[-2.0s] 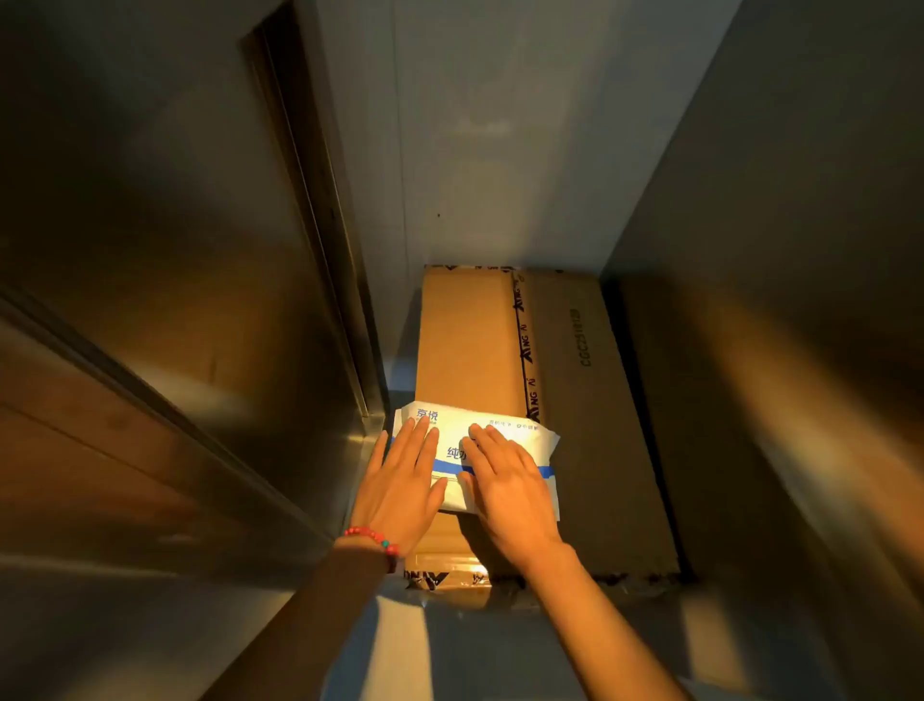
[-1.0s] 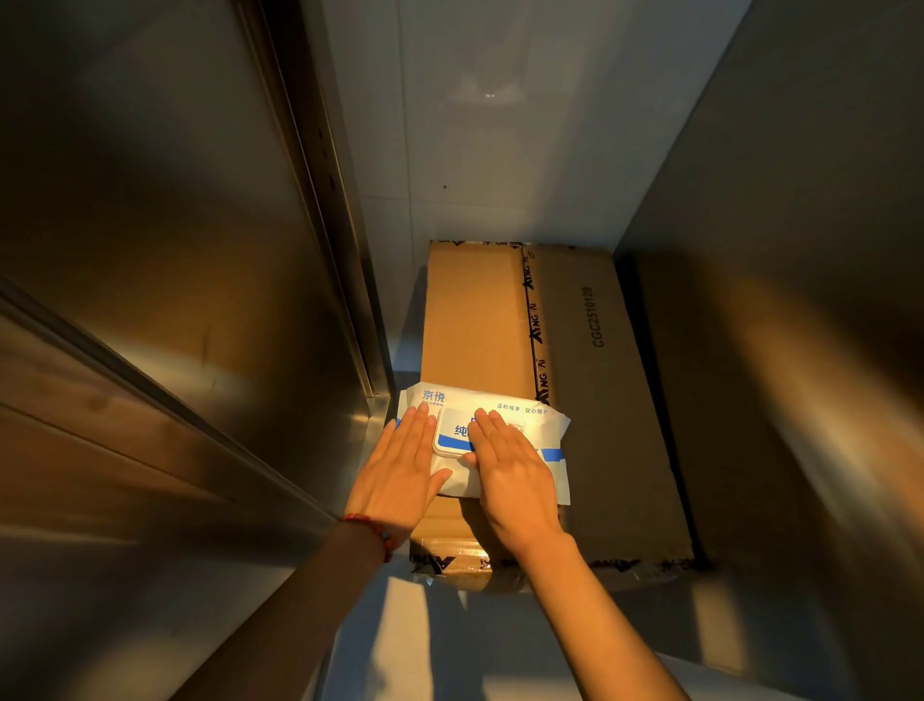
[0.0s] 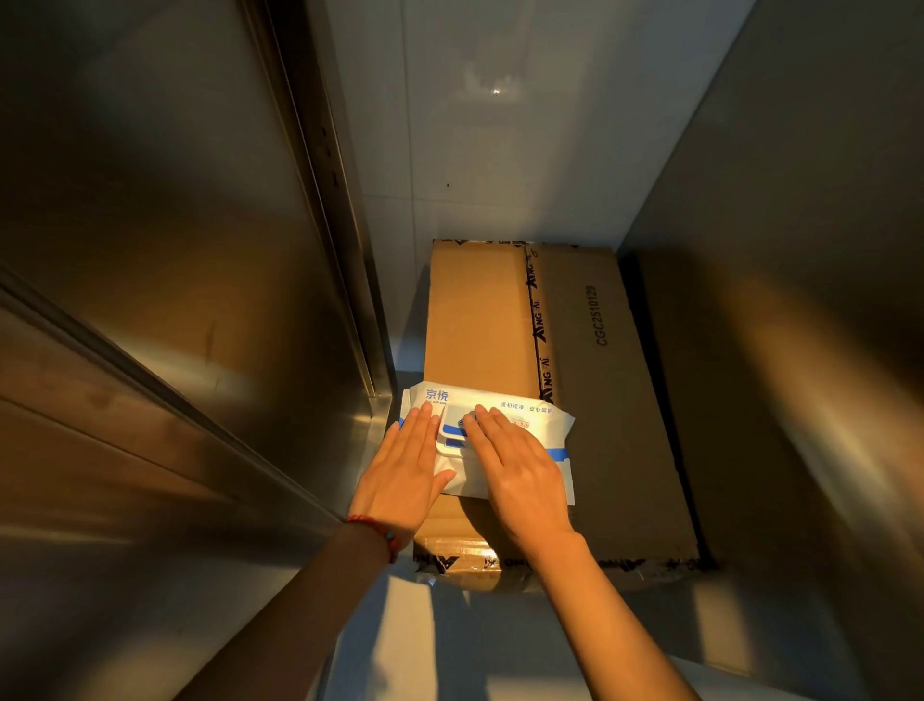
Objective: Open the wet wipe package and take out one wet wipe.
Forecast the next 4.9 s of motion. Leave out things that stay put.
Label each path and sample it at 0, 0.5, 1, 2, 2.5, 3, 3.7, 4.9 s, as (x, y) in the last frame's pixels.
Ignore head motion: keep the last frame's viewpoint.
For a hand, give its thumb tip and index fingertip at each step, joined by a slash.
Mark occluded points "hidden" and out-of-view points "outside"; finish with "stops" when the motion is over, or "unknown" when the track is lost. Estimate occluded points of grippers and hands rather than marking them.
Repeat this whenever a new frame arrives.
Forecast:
left hand: (453, 461)/(437, 407) (454, 461)/(438, 406) (453, 462)/(440, 409) (452, 461)/(434, 401) (453, 462)/(436, 402) (474, 451)/(460, 393) (474, 458)/(459, 388) (476, 459)/(459, 387)
right hand: (481, 489)/(478, 429) (479, 494)/(472, 437) (480, 480)/(475, 424) (470, 452)/(480, 395) (466, 429)/(484, 376) (467, 435)/(482, 385) (466, 433)/(474, 388) (458, 453)/(465, 435)

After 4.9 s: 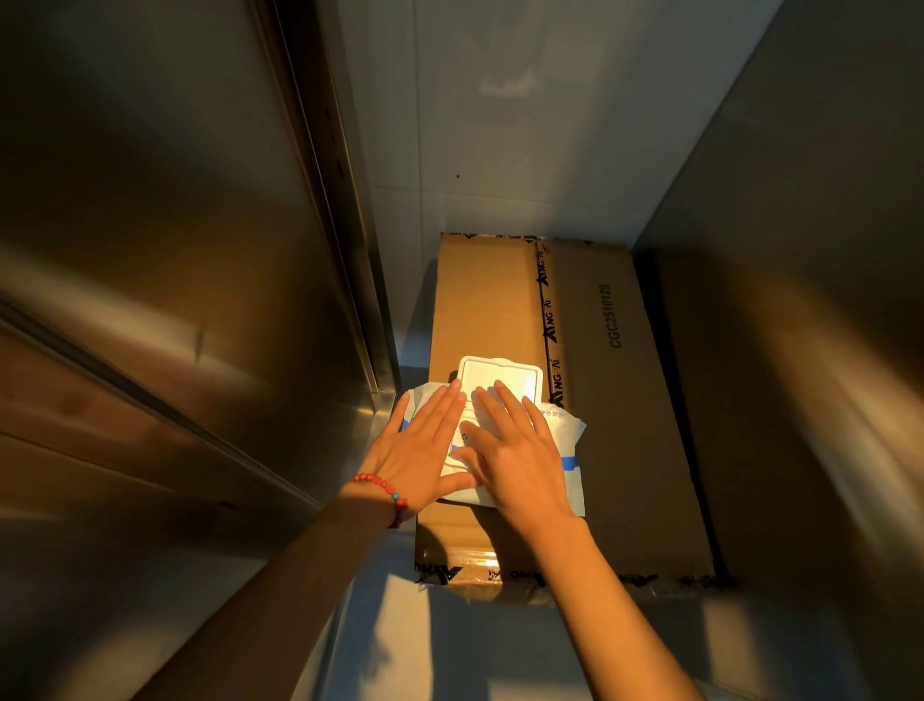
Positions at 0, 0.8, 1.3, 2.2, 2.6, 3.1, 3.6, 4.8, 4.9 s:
right hand: (463, 458)/(471, 439) (469, 476)/(484, 434) (507, 465)/(525, 422) (536, 480)/(537, 443) (553, 480)/(548, 455) (557, 477)/(556, 450) (552, 486)/(545, 447) (527, 497)/(513, 447) (520, 502)/(504, 446)

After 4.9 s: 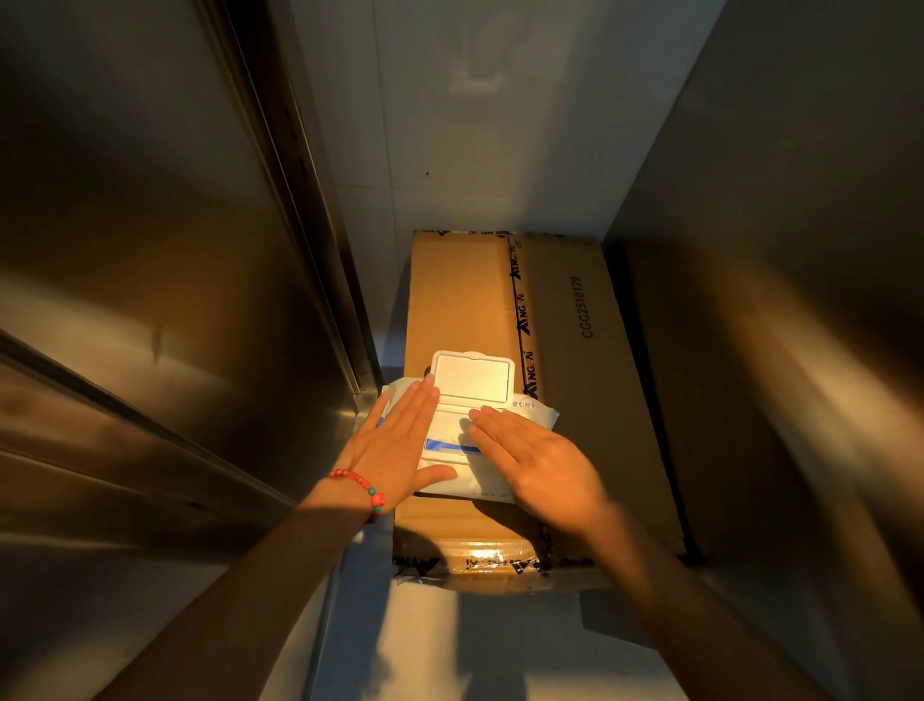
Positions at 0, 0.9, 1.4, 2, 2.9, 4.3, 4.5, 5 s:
right hand: (495, 491)/(477, 437) (510, 501)/(497, 446) (525, 503)/(512, 454) (525, 496)/(518, 447) (458, 480)/(458, 435) (467, 508)/(472, 457) (467, 506)/(475, 459) (468, 492)/(476, 446)

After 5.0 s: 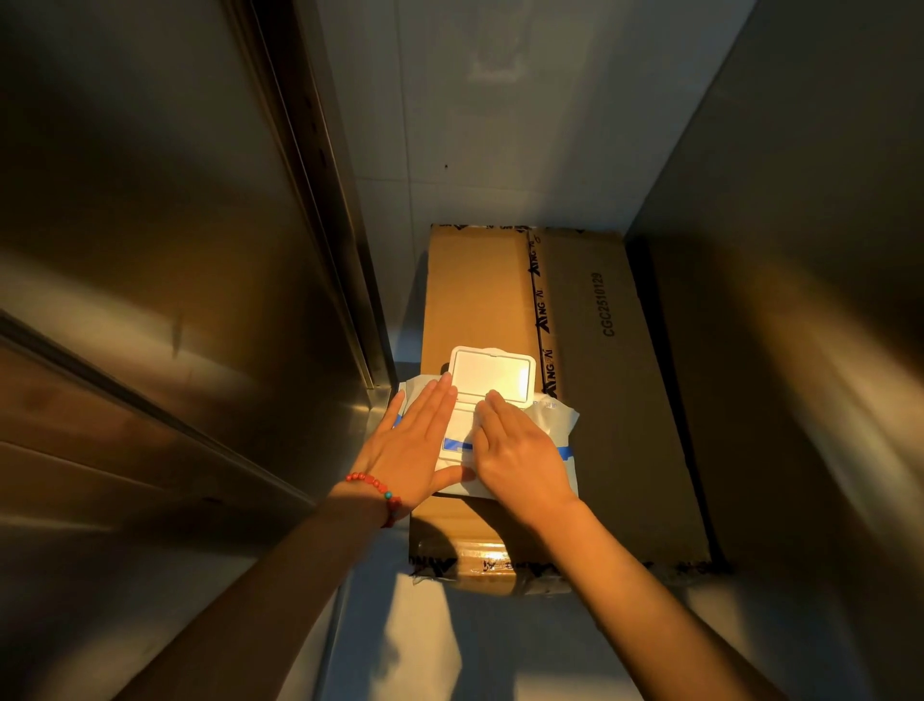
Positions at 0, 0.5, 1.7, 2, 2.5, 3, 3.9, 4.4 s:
right hand: (486, 493)/(494, 446) (481, 493)/(497, 448) (481, 485)/(494, 452) (477, 486)/(492, 439) (476, 490)/(486, 443) (475, 502)/(480, 454) (475, 508)/(476, 459) (471, 500)/(470, 461)

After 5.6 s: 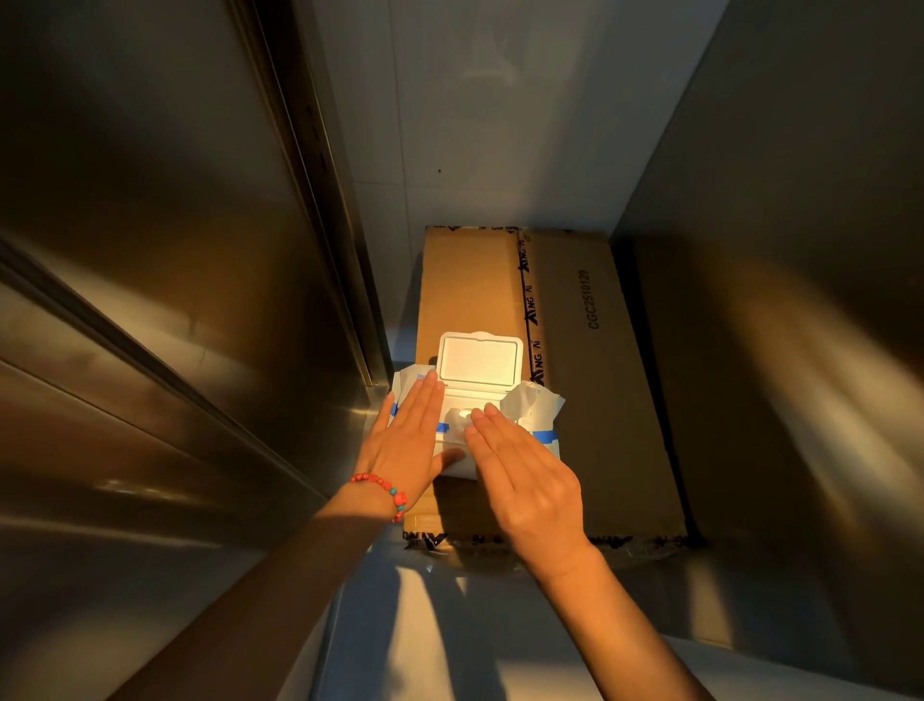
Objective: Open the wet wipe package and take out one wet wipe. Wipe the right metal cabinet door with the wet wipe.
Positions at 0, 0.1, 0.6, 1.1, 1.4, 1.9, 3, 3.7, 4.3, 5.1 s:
white wet wipe: (463, 426) (464, 425) (462, 429) (465, 439) (472, 440) (475, 438) (518, 454) (595, 547) outside hidden
left hand: (462, 437)/(435, 369) (463, 438)/(436, 368) (455, 442)/(434, 374) (468, 436)/(454, 367) (459, 448)/(474, 402) (444, 461)/(460, 412) (468, 456)/(487, 391) (530, 593)/(580, 484) outside/(670, 631) unknown
right hand: (481, 441)/(474, 422) (483, 439)/(475, 417) (481, 442)/(476, 417) (490, 448)/(481, 422) (499, 450)/(485, 426) (493, 459)/(490, 431) (553, 430)/(553, 392) (623, 548)/(609, 480) outside unknown

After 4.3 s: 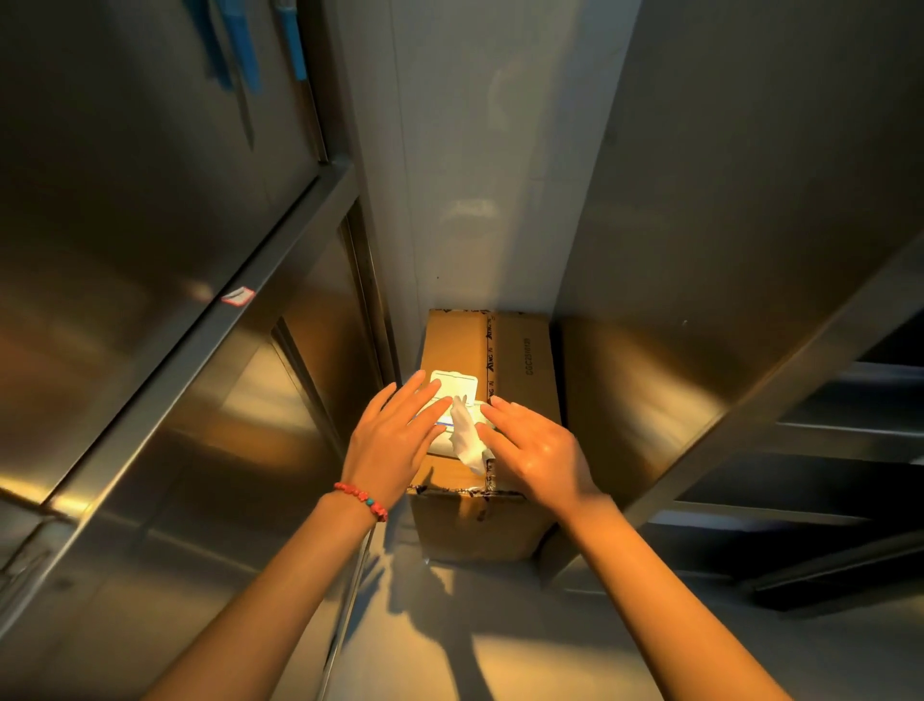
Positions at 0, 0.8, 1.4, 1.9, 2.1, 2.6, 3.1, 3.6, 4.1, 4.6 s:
white wet wipe: (468, 437) (517, 558) (654, 643) outside outside outside outside outside outside outside
left hand: (429, 448)/(440, 408) (509, 526)/(523, 475) (611, 619)/(637, 613) outside outside outside unknown
right hand: (492, 453)/(485, 427) (516, 557)/(516, 517) (701, 675)/(713, 635) outside outside outside outside outside outside outside

